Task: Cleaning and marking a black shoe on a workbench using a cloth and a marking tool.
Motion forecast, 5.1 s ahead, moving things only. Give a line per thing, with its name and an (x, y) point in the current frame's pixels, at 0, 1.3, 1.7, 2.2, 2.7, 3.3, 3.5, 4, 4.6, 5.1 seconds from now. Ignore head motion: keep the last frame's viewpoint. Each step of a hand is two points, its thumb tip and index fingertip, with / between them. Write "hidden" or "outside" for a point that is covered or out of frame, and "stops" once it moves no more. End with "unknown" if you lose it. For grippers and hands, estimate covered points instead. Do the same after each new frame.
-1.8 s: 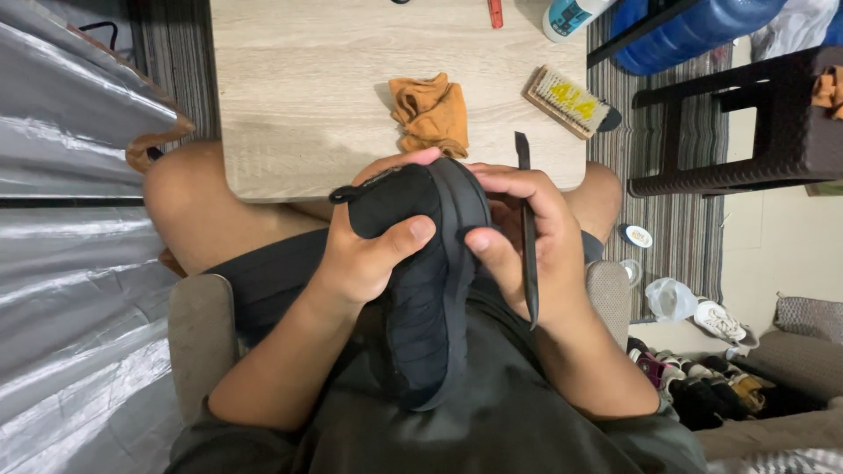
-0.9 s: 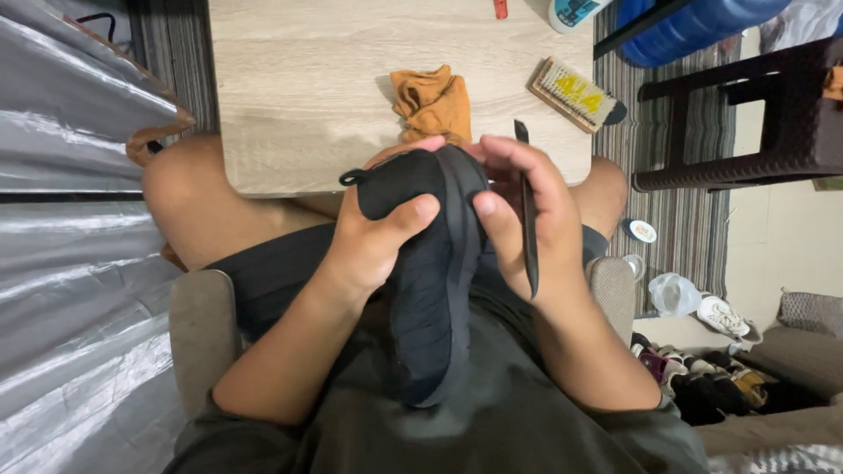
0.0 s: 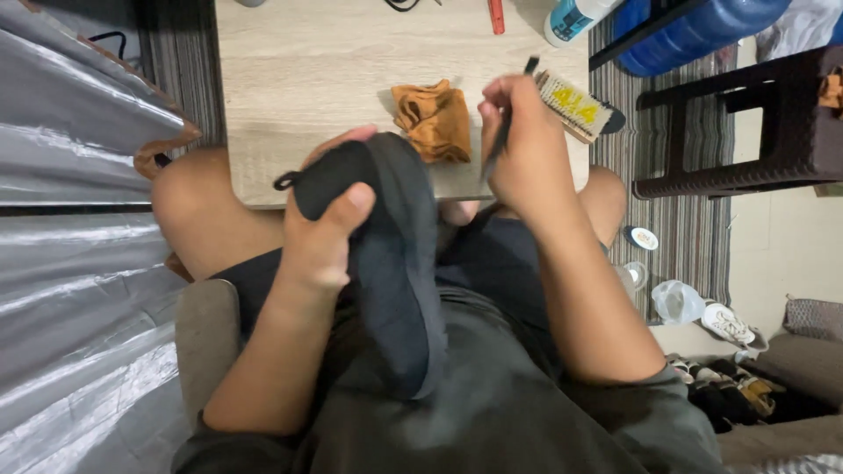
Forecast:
black shoe: (393, 257) (384, 282) (395, 278) (406, 278) (392, 269) (406, 282) (396, 278) (405, 274) (397, 276) (394, 278)
orange cloth: (432, 120) (403, 204) (434, 264) (503, 229) (436, 274) (476, 234) (446, 239) (443, 314) (434, 276) (443, 325)
black marking tool: (504, 125) (429, 40) stops
left hand: (369, 186)/(367, 134) (368, 194)/(364, 156) (380, 196)/(382, 161) (400, 205)/(397, 161) (383, 192)/(383, 157) (405, 208)/(400, 161) (386, 197)/(383, 158) (393, 194)/(392, 164) (373, 186)/(379, 158) (351, 269)/(380, 206)
right hand: (490, 106)/(490, 94) (400, 227)/(393, 194) (427, 288)/(424, 264) (489, 239)/(500, 195) (431, 293)/(424, 264) (457, 254)/(450, 230) (432, 260)/(422, 235) (451, 332)/(428, 305) (426, 290)/(415, 261) (454, 342)/(419, 321)

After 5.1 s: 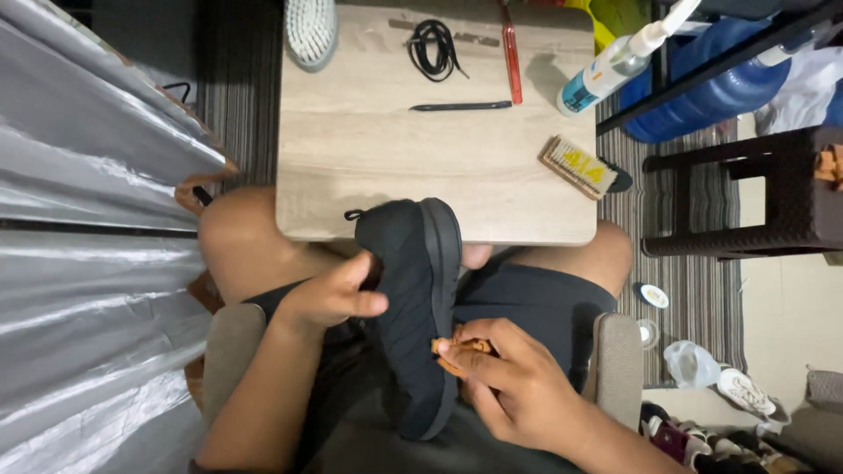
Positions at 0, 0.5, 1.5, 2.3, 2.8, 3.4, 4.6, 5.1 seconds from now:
black shoe: (415, 309) (420, 309) (458, 182) (447, 224) (459, 236) (451, 240) (447, 241) (432, 231)
orange cloth: (460, 353) (492, 367) (590, 250) (575, 209) (599, 149) (580, 195) (585, 114) (552, 168)
left hand: (378, 297)/(405, 243) (317, 283)/(384, 295) (458, 256)/(470, 210) (455, 316)/(464, 215) (455, 309)/(456, 230) (450, 317)/(449, 234) (433, 310)/(442, 231) (426, 296)/(429, 226)
right hand: (471, 368)/(440, 345) (472, 374)/(477, 335) (617, 254)/(642, 238) (544, 199)/(574, 136) (590, 140)/(581, 107) (574, 162)/(571, 127) (623, 40)/(576, 97) (590, 118)/(549, 81)

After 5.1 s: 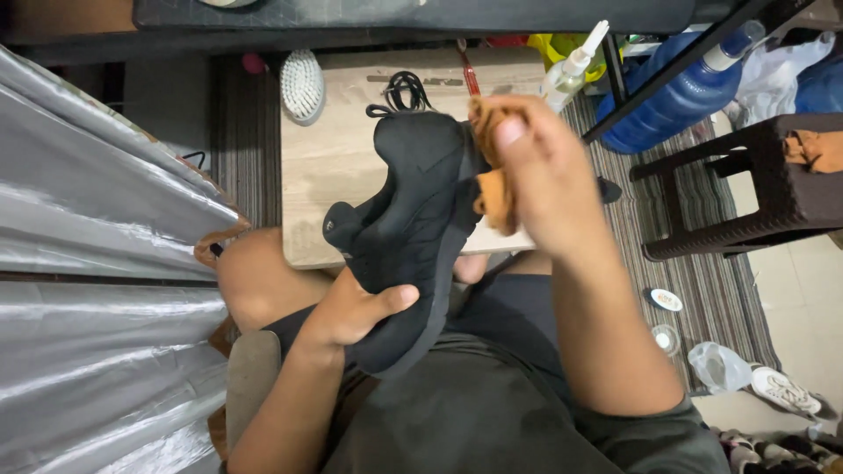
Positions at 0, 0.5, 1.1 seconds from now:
black shoe: (415, 237) (431, 219) (429, 187)
orange cloth: (491, 165) (510, 139) (497, 176)
left hand: (413, 290)/(414, 236) (449, 275)/(396, 196) (456, 215)/(415, 149)
right hand: (505, 121)/(480, 101) (482, 126)/(490, 106) (457, 163)/(472, 141)

